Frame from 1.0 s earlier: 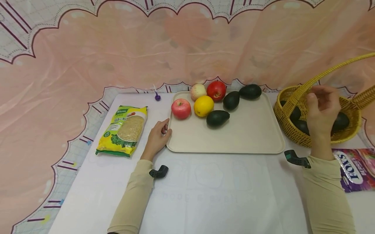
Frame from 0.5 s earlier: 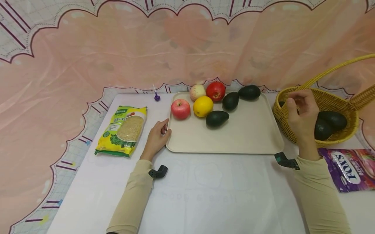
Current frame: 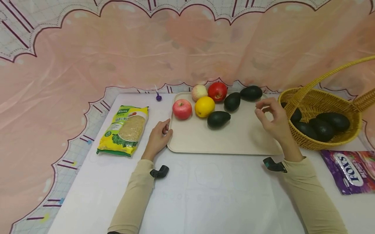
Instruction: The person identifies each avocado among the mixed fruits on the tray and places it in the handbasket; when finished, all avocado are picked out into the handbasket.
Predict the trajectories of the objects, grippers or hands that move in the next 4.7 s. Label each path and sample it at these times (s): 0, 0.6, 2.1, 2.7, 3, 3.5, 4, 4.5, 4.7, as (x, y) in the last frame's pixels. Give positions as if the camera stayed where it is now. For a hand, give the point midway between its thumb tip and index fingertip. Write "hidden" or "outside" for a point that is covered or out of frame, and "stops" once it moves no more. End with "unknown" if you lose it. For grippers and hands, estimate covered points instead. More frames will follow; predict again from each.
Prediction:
dark green avocado: (219, 119) (218, 120) (227, 122) (237, 120) (243, 118) (253, 114) (268, 109) (282, 106) (287, 105)
right hand: (252, 109) (215, 119) (220, 121) (228, 118) (234, 116) (244, 112) (258, 106) (273, 102) (280, 101)

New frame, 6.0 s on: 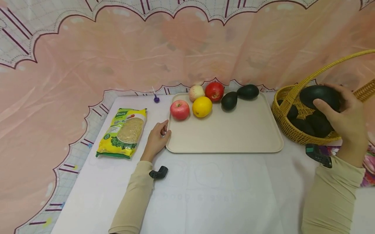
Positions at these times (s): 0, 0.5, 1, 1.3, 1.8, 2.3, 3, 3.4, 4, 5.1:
dark green avocado: (321, 99) (320, 100) (309, 102) (308, 102) (303, 102) (301, 103) stops
right hand: (315, 93) (315, 93) (305, 96) (304, 95) (301, 97) (299, 98) (303, 99) (298, 103) (291, 104) (245, 101)

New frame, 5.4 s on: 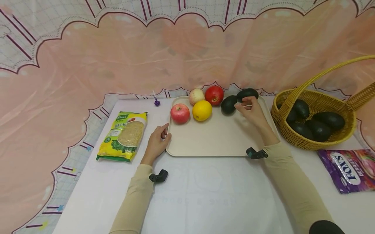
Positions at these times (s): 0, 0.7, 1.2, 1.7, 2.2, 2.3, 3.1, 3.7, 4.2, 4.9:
dark green avocado: (229, 105) (228, 104) (227, 108) (233, 106) (239, 109) (241, 110) (254, 109) (267, 104) (287, 98) (319, 95)
right hand: (236, 102) (227, 99) (224, 102) (230, 100) (234, 104) (235, 105) (248, 103) (263, 99) (286, 93) (322, 89)

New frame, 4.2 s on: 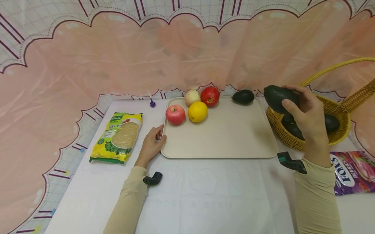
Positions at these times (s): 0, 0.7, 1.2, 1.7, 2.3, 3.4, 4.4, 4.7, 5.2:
dark green avocado: (281, 99) (313, 96) (328, 97) (328, 98) (320, 103) (312, 102) (310, 105) stops
right hand: (281, 95) (316, 90) (332, 91) (333, 95) (323, 98) (313, 96) stops

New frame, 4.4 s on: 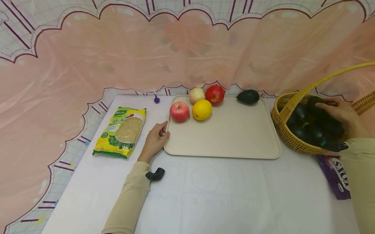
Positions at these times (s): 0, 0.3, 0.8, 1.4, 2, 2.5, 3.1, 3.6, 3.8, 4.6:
right hand: (319, 100) (319, 100) (321, 99) (316, 100) (307, 105) (302, 109) (283, 112) (264, 109) (260, 105) (250, 96)

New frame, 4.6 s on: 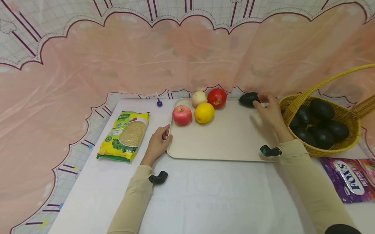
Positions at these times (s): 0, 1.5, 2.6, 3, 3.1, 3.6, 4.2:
dark green avocado: (250, 100) (247, 102) (245, 106) (249, 108) (250, 109) (252, 113) (261, 118)
right hand: (252, 98) (242, 101) (241, 105) (245, 107) (245, 107) (248, 111) (256, 116)

